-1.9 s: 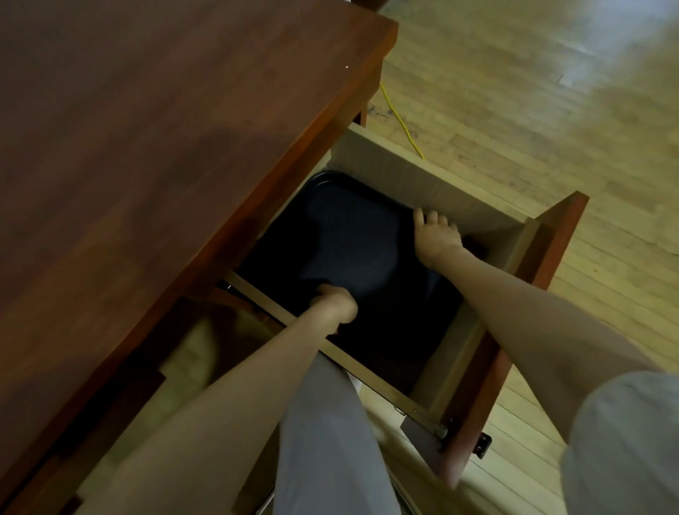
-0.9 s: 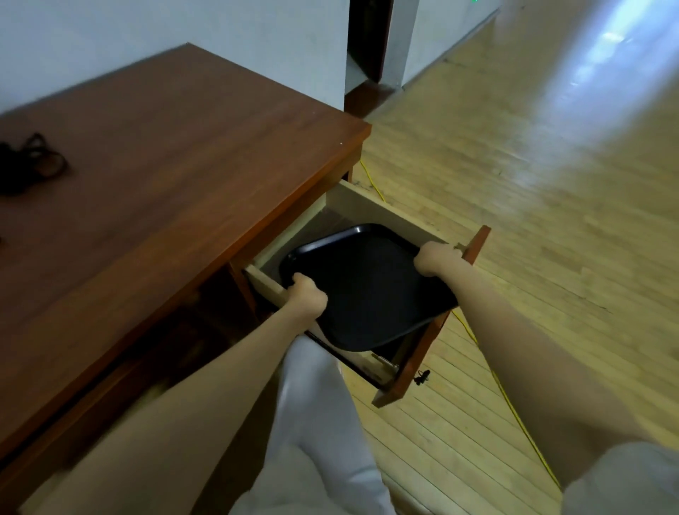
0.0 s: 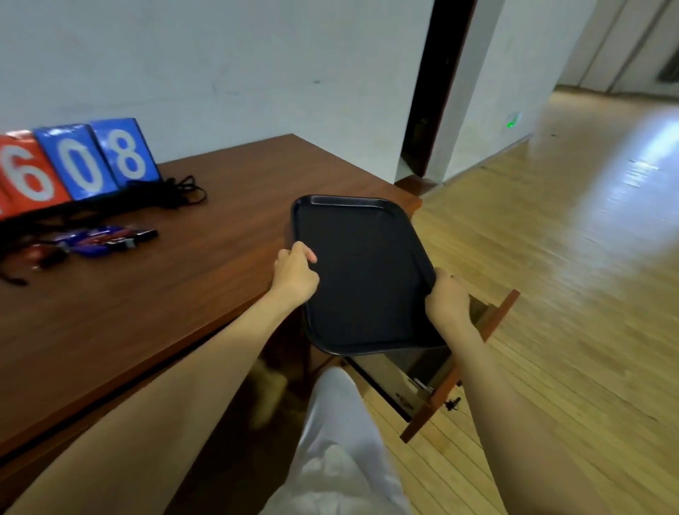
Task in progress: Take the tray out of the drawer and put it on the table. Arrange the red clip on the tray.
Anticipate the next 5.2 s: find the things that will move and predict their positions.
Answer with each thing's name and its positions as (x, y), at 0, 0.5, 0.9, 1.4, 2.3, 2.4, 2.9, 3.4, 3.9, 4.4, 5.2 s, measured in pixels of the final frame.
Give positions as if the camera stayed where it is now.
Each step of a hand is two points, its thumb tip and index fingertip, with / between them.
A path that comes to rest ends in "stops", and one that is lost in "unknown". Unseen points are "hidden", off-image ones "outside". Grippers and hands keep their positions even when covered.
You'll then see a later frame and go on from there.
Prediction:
black plastic tray: (366, 276) (191, 300) (124, 332) (135, 320) (139, 301) (132, 301) (124, 303) (127, 297) stops
left hand: (300, 276)/(313, 261) (133, 340)/(135, 323) (92, 384)/(70, 381) (67, 354)/(55, 346) (85, 335)/(59, 325) (75, 335)/(52, 326) (71, 331)/(43, 318) (68, 276)/(63, 278) (74, 221)/(73, 220) (90, 232)/(87, 223) (80, 220)/(63, 212)
right hand: (438, 289)/(432, 271) (273, 263)/(263, 255) (208, 263)/(197, 259) (157, 325)/(167, 297) (157, 293)/(154, 275) (150, 292)/(148, 275) (146, 288)/(142, 273) (140, 247)/(140, 240) (120, 207)/(117, 203) (109, 226)/(113, 220) (130, 196)/(124, 185)

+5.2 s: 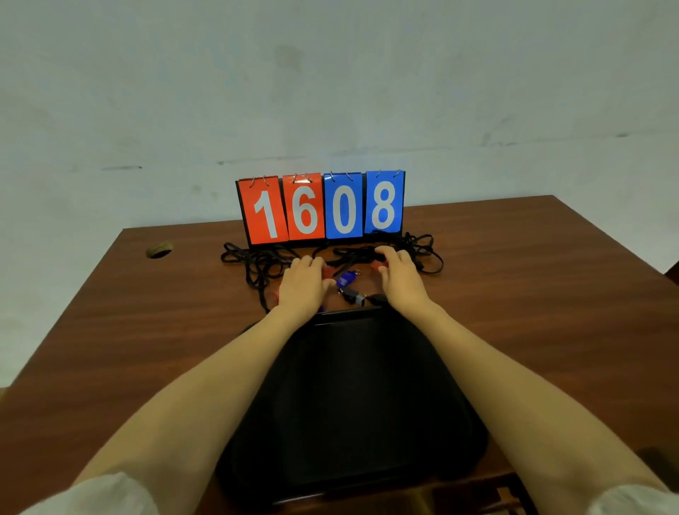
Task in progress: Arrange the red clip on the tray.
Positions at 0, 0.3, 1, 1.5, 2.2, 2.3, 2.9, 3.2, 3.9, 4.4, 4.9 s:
red whistle-shaped clip: hidden (290, 312) (268, 405) (260, 382) (250, 355) stops
red whistle-shaped clip: (377, 265) (345, 272) (349, 358) (332, 351) (300, 339) (298, 345) (280, 342) (279, 337) (279, 344) stops
left hand: (333, 276)/(322, 262) (306, 317)/(300, 294) (281, 387)/(289, 363) (262, 365)/(264, 343) (254, 351)/(260, 338) (255, 350)/(260, 337) (254, 350)/(256, 343) (253, 351)/(255, 340) (255, 353)/(256, 332) stops
right hand: (382, 264)/(378, 249) (352, 268)/(354, 249) (351, 333)/(352, 330) (340, 338)/(334, 331) (298, 339)/(301, 318) (302, 345)/(305, 327) (272, 344)/(296, 333) (270, 339)/(293, 335) (284, 344)/(295, 340) (269, 348)/(278, 321) (272, 354)/(272, 321)

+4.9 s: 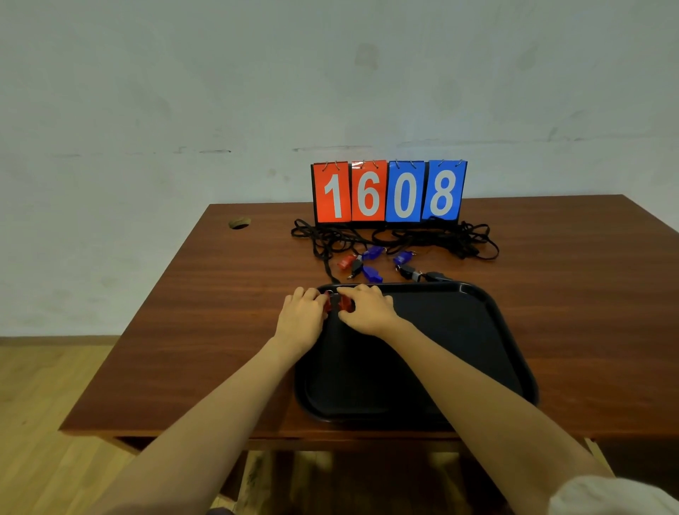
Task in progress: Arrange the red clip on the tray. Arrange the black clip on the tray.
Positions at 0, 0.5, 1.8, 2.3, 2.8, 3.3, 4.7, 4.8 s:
red whistle-shaped clip: (347, 262) (347, 262) (340, 252) (387, 305) (379, 309) (369, 300) (366, 307) (366, 307)
black whistle-shaped clip: (356, 268) (356, 268) (375, 239) (429, 285) (424, 296) (410, 310) (386, 301) (386, 301)
left hand: (324, 308)/(326, 289) (331, 277)/(331, 262) (349, 249)/(344, 233) (390, 308)/(380, 295) (369, 327)/(383, 303) (370, 311)/(375, 288) (364, 306)/(368, 288) (364, 307)/(368, 289)
right hand: (339, 311)/(338, 285) (373, 264)/(365, 252) (372, 239)/(375, 229) (420, 284)/(425, 275) (416, 298)/(421, 281) (402, 302)/(409, 299) (377, 307)/(384, 286) (377, 306)/(382, 285)

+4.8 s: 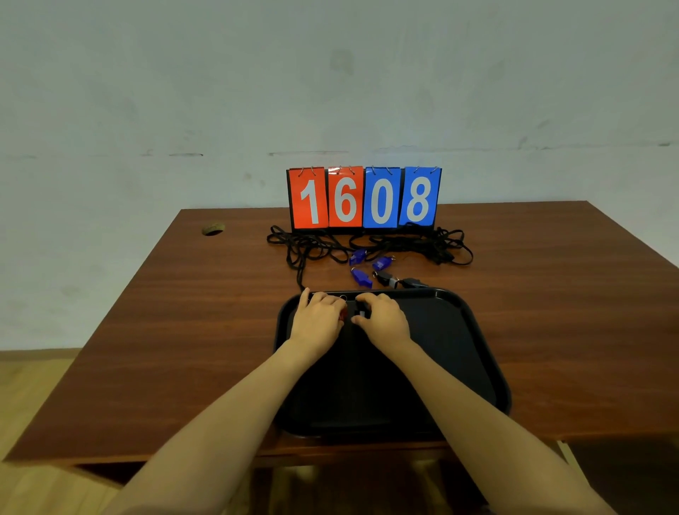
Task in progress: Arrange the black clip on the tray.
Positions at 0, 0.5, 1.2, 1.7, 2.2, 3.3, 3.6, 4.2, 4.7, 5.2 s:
black whistle-shaped clip: (385, 279) (385, 279) (390, 282) (397, 259) (399, 318) (384, 328) (384, 323) (381, 315) stops
black whistle-shaped clip: (411, 282) (411, 282) (408, 285) (435, 271) (435, 269) (425, 306) (426, 307) (410, 307) (400, 310) (392, 308)
left hand: (340, 316)/(344, 297) (340, 320)/(345, 292) (379, 275)/(388, 264) (405, 264)/(396, 249) (390, 313)/(410, 306) (387, 327)/(388, 298) (384, 325)/(383, 309) (381, 313)/(377, 302) (378, 313)/(375, 299) (375, 315)/(376, 298)
right hand: (354, 314)/(359, 292) (358, 325)/(364, 294) (406, 281)/(411, 268) (437, 270)/(441, 267) (434, 266)/(435, 264) (419, 307)/(427, 297) (418, 309)/(425, 305) (406, 312)/(408, 302) (395, 318)/(400, 306) (394, 316)/(397, 301)

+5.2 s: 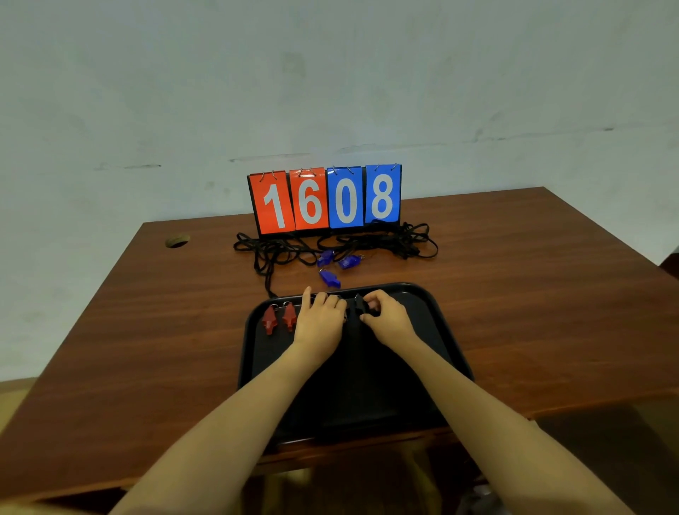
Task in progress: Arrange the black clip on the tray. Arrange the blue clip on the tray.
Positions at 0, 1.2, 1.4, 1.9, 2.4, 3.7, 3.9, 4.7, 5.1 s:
blue whistle-shaped clip: (330, 278) (331, 276) (329, 281) (337, 263) (390, 315) (408, 332) (403, 337) (384, 307) (382, 307)
blue whistle-shaped clip: (350, 261) (348, 261) (354, 263) (386, 257) (428, 270) (423, 296) (420, 297) (405, 307) (394, 302)
left hand: (342, 314)/(343, 297) (322, 279)/(331, 265) (316, 281)/(328, 258) (343, 268)/(339, 259) (387, 316)/(396, 308) (401, 348)/(408, 328) (408, 355)/(400, 333) (387, 309)/(379, 298) (384, 310)/(376, 299)
right hand: (362, 313)/(365, 298) (340, 266)/(345, 250) (351, 267)/(352, 257) (379, 260)/(383, 251) (425, 271)/(428, 262) (418, 297)/(422, 291) (417, 299)/(420, 292) (404, 311)/(403, 302) (396, 311)/(394, 294)

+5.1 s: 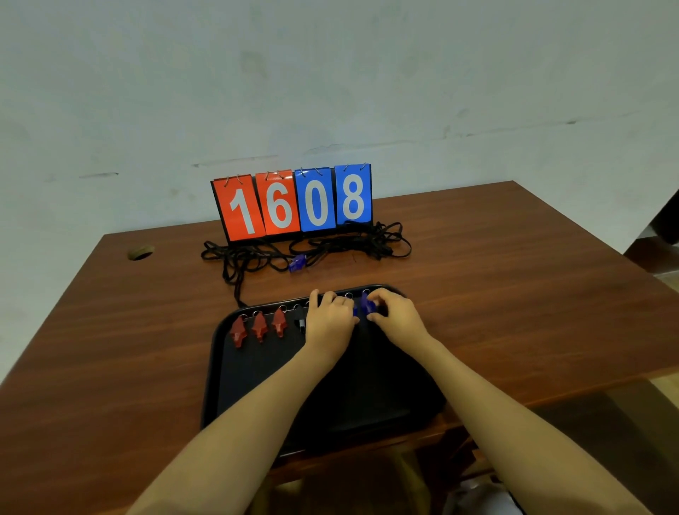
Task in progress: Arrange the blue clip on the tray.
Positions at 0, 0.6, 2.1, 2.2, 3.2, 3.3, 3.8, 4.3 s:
blue whistle-shaped clip: (298, 262) (298, 262) (303, 271) (301, 272) (406, 302) (400, 302) (384, 302) (383, 294)
left hand: (357, 314)/(349, 303) (354, 318)/(350, 300) (275, 283)/(277, 273) (278, 287)/(280, 279) (359, 325)/(366, 294) (360, 324)/(367, 293) (357, 328)/(366, 296) (346, 318)/(356, 286)
right hand: (370, 314)/(368, 297) (375, 310)/(369, 294) (301, 269)/(298, 257) (299, 271)/(296, 253) (410, 315)/(407, 295) (402, 313)/(401, 294) (388, 308)/(381, 288) (379, 296)/(373, 278)

